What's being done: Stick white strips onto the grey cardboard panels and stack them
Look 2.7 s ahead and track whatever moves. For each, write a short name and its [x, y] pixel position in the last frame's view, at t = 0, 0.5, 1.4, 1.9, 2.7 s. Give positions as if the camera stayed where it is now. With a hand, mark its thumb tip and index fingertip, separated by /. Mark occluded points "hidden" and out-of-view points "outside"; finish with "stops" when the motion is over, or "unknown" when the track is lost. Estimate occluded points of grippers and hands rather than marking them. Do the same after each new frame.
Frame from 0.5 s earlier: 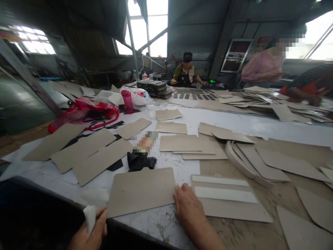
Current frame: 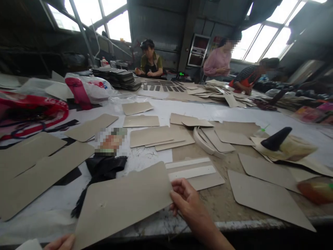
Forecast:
grey cardboard panel: [125, 203] [198, 201] stops
bundle of white strips: [97, 235] [151, 217] [176, 224] [139, 218] [137, 211]
narrow white strip: hidden hidden [188, 206] [185, 187] [173, 182]
right hand: [169, 190]/[171, 189] [243, 212]/[241, 204] [189, 207]/[185, 217] [190, 186]/[190, 191] [175, 182]/[177, 186]

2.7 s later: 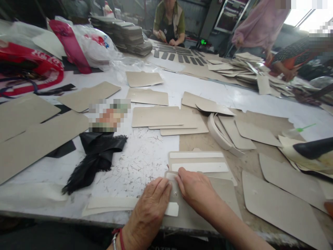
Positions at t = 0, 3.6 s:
bundle of white strips: [130, 206] [172, 205]
narrow white strip: [176, 177] [195, 177]
right hand: [178, 177]/[180, 181] [222, 200]/[220, 181]

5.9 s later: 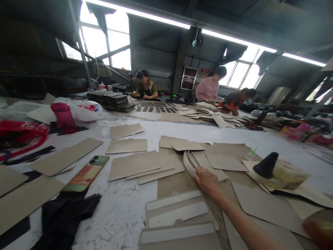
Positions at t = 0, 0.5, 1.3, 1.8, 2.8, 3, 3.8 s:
wide white strip with holes: [189, 167] outside outside outside outside outside outside
right hand: [196, 175]/[196, 175] outside outside outside outside outside outside

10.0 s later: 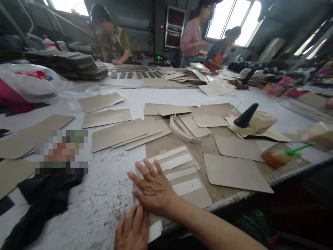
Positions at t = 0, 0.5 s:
wide white strip with holes: [177, 189] [167, 195]
right hand: [135, 194]/[133, 169] [199, 181]/[198, 178]

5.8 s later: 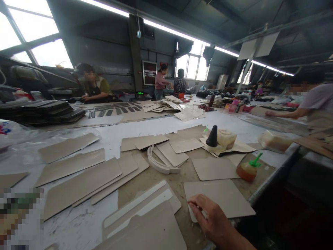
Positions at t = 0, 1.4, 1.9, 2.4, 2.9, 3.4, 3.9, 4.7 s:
narrow white strip: hidden hidden outside outside [117, 244] [117, 241] [117, 243] [128, 232]
right hand: [190, 209]/[186, 210] outside outside outside outside outside [132, 231]/[137, 231] [154, 212]/[157, 212]

